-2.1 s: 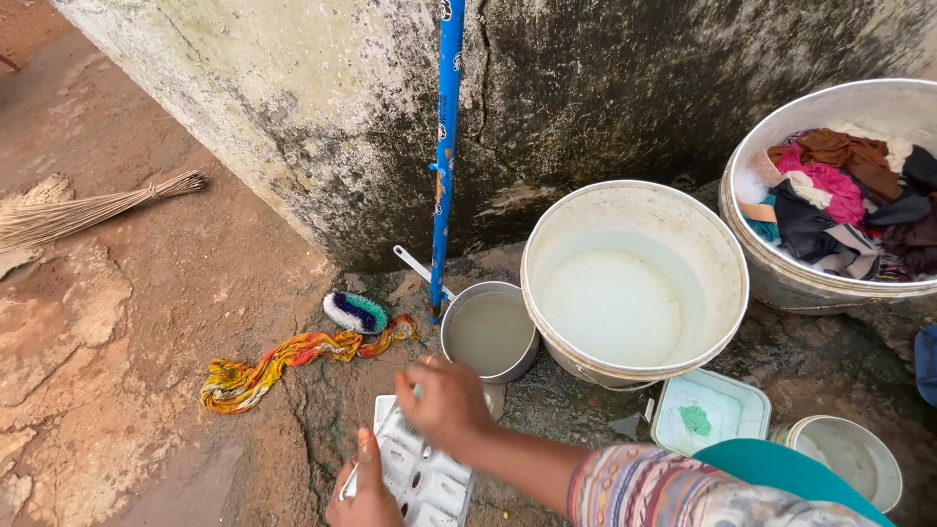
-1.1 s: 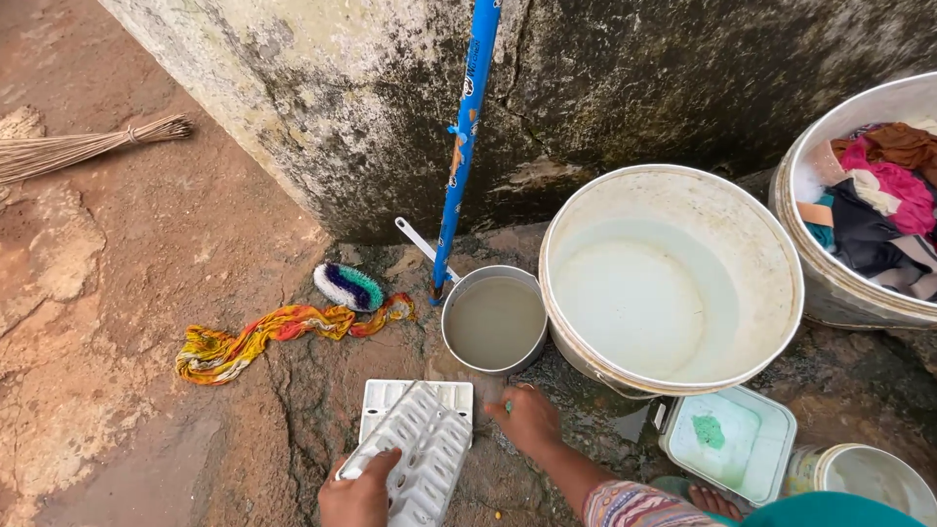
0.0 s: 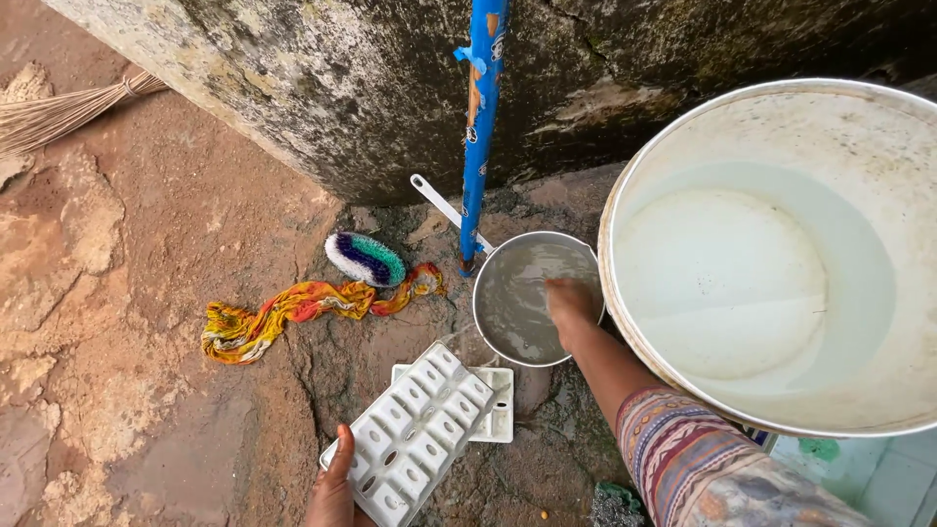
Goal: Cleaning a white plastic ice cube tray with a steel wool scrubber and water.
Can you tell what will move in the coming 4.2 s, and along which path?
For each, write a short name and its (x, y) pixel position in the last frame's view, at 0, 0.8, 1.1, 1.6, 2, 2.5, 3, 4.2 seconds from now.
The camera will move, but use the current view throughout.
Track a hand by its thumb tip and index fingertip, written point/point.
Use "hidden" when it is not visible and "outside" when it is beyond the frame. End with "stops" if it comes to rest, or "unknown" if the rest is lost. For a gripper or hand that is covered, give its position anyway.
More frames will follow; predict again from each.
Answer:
white plastic ice cube tray: (410, 435) (357, 419) (345, 407) (370, 411) (377, 416) (384, 435) (387, 424) (416, 392)
left hand: (343, 428)/(375, 426) (287, 437)/(322, 421) (299, 433)/(323, 411) (312, 429)/(337, 411) (309, 427)/(336, 414) (381, 486)/(413, 456) (394, 498)/(403, 455) (371, 440)/(378, 397)
right hand: (543, 286)/(536, 293) (542, 281)/(541, 284) (373, 424)/(372, 423) (428, 335)/(430, 338) (502, 304)/(500, 313) (530, 294)/(531, 302) (533, 290)/(532, 298) (489, 344)/(512, 357)

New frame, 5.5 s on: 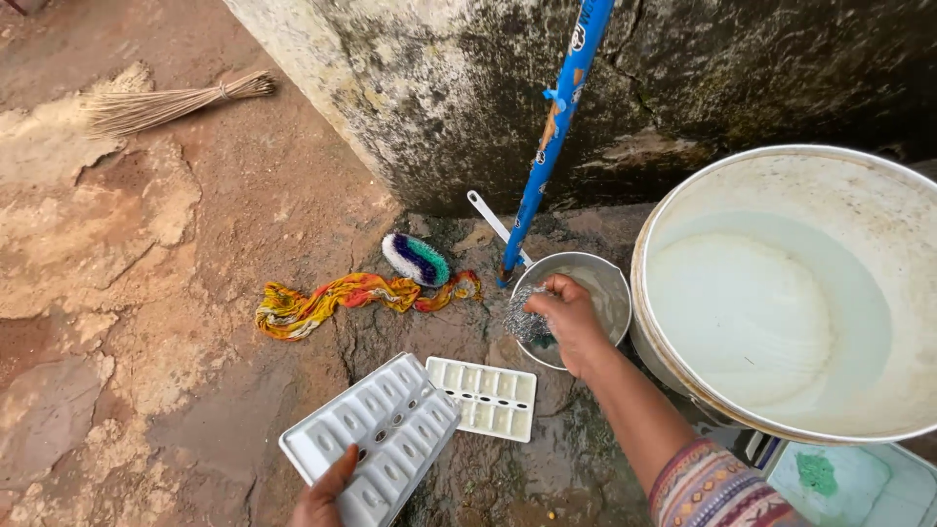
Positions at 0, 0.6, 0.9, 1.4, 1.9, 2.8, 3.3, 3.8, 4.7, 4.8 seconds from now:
white plastic ice cube tray: (373, 442) (479, 462) (467, 443) (453, 404) (500, 427) (432, 424) (419, 408) (452, 429) (436, 404) (427, 414)
steel wool scrubber with green pad: (530, 316) (471, 427) (472, 419) (486, 394) (509, 338) (480, 428) (456, 427) (478, 385) (437, 440) (428, 471)
left hand: (348, 479)/(352, 462) (470, 440)/(453, 412) (464, 425)/(443, 402) (443, 413)/(422, 390) (491, 423)/(471, 392) (403, 416)/(403, 396) (420, 416)/(409, 395) (433, 421)/(425, 402) (382, 417)/(404, 400) (348, 419)/(400, 392)
right hand: (524, 305)/(532, 302) (467, 395)/(466, 367) (458, 380)/(469, 355) (475, 363)/(476, 352) (493, 293)/(498, 292) (471, 386)/(461, 358) (475, 399)/(464, 379) (466, 341)/(468, 325) (435, 387)/(435, 378) (430, 429)/(428, 422)

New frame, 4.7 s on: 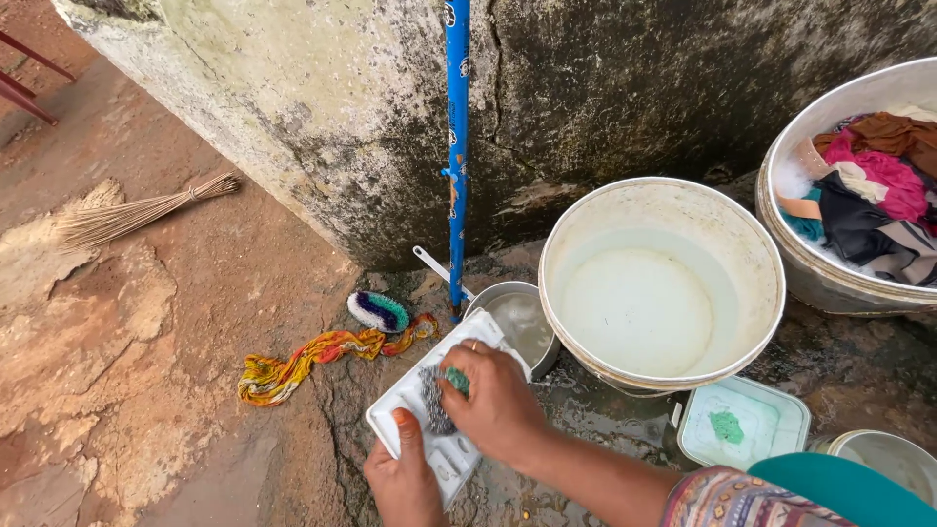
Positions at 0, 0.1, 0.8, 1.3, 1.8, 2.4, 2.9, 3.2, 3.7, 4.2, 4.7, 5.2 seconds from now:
white plastic ice cube tray: (444, 405) (436, 413) (450, 407) (475, 443) (398, 399) (395, 396) (390, 385) (373, 394) (362, 392) (378, 392) (400, 395) (408, 395)
steel wool scrubber with green pad: (441, 397) (436, 425) (441, 426) (458, 357) (426, 454) (414, 471) (443, 434) (440, 450) (428, 468) (447, 440) (451, 395) (461, 401)
left hand: (399, 416)/(417, 405) (372, 417)/(413, 398) (397, 417)/(432, 416) (427, 418)/(453, 433) (319, 437)/(375, 385) (314, 443)/(378, 385) (285, 448)/(350, 381) (289, 463)/(349, 388) (337, 441)/(348, 401) (298, 448)/(352, 384) (375, 427)/(371, 389) (396, 428)/(388, 394)
right hand: (442, 385)/(441, 379) (439, 421)/(437, 415) (444, 414)/(445, 407) (460, 344)/(461, 335) (430, 477)/(412, 446) (422, 467)/(406, 448) (438, 439)/(445, 414) (439, 481)/(418, 458) (426, 466)/(432, 445) (439, 456)/(429, 443) (452, 394)/(447, 378) (463, 406)/(449, 388)

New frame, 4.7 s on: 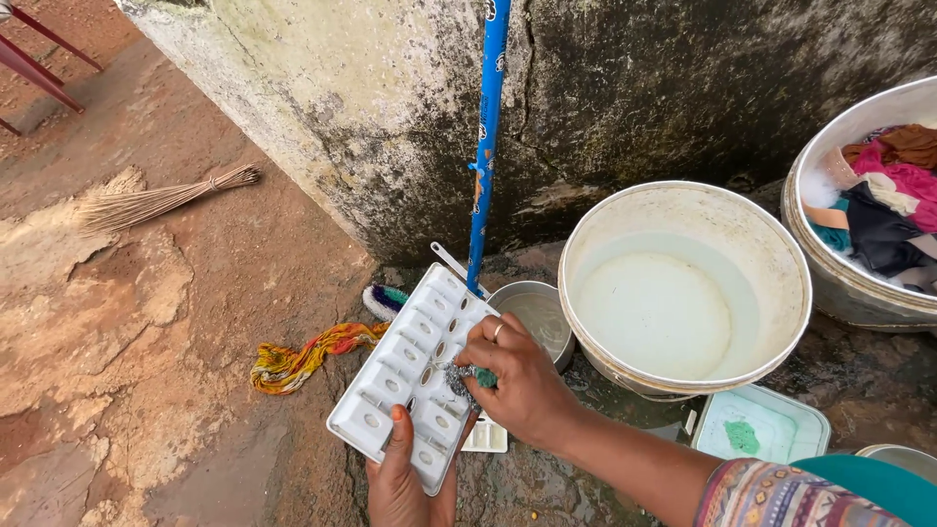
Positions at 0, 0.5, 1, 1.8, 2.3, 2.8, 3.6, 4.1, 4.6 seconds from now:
white plastic ice cube tray: (417, 379) (424, 380) (400, 382) (399, 354) (413, 360) (396, 356) (455, 356) (411, 358) (398, 361)
steel wool scrubber with green pad: (468, 381) (477, 389) (503, 365) (490, 385) (476, 404) (479, 386) (493, 413) (473, 417) (500, 375)
left hand: (393, 408)/(388, 372) (413, 411)/(404, 378) (384, 404)/(383, 376) (372, 395)/(378, 359) (416, 408)/(396, 377) (378, 403)/(364, 363) (464, 412)/(445, 377) (421, 413)/(397, 382) (378, 407)/(371, 368)
right hand: (469, 380)/(464, 364) (479, 393)/(465, 375) (497, 372)/(503, 321) (470, 380)/(467, 361) (463, 429)/(448, 380) (476, 386)/(468, 362) (472, 390)/(465, 386) (474, 420)/(445, 387) (489, 359)/(484, 352)

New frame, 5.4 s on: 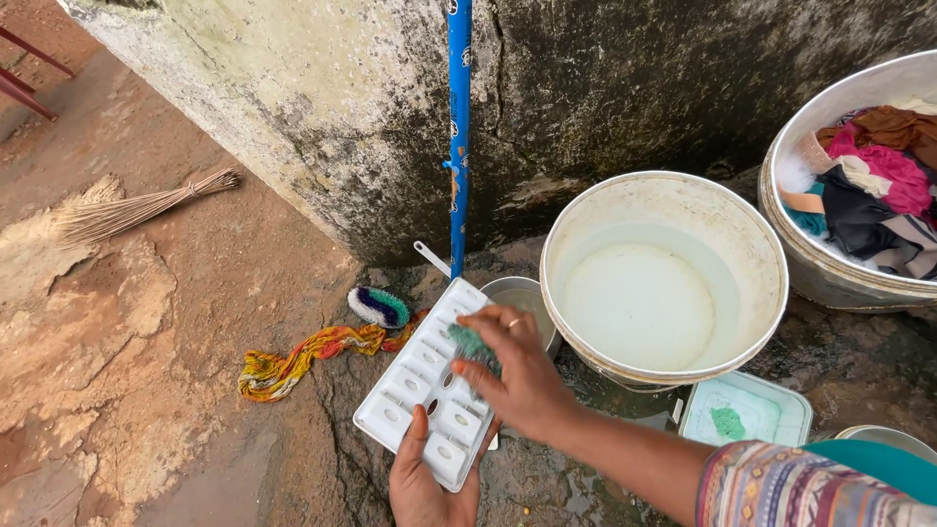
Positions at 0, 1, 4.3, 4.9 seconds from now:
white plastic ice cube tray: (435, 384) (437, 399) hidden (452, 348)
steel wool scrubber with green pad: (470, 343) (439, 410) (572, 380) (572, 380)
left hand: (414, 411)/(421, 379) (370, 434)/(426, 385) unknown
right hand: (460, 364)/(465, 338) (423, 388)/(443, 401) (640, 293)/(629, 303) (658, 293)/(655, 299)

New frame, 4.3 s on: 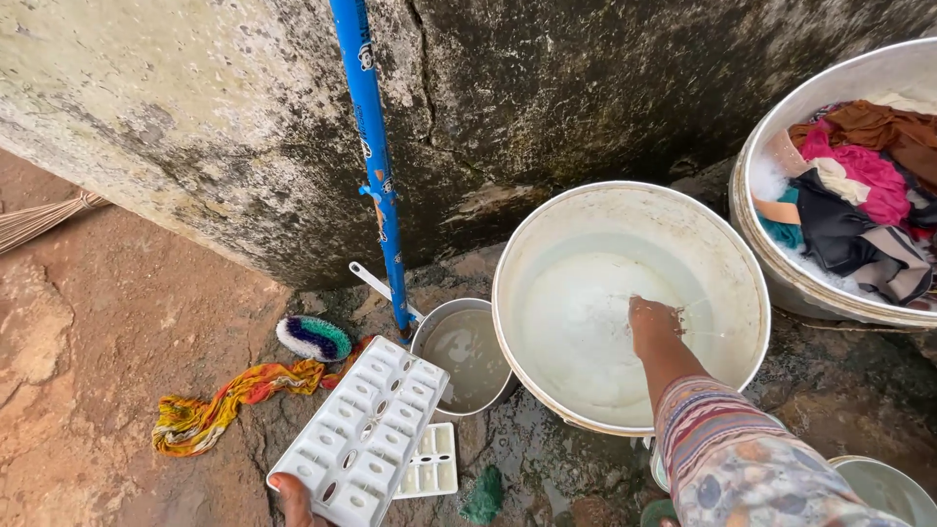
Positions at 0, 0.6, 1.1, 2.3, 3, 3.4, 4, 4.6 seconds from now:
white plastic ice cube tray: hidden (392, 398) (391, 413) (430, 396) (414, 399) (416, 424) (377, 430) (390, 460)
right hand: (603, 297)/(592, 309) (623, 293)/(620, 301) (466, 313)/(458, 331) (469, 345)/(463, 369) (504, 287)/(492, 304) (441, 358)/(436, 379) (466, 351)/(451, 373) (426, 423)/(408, 386)

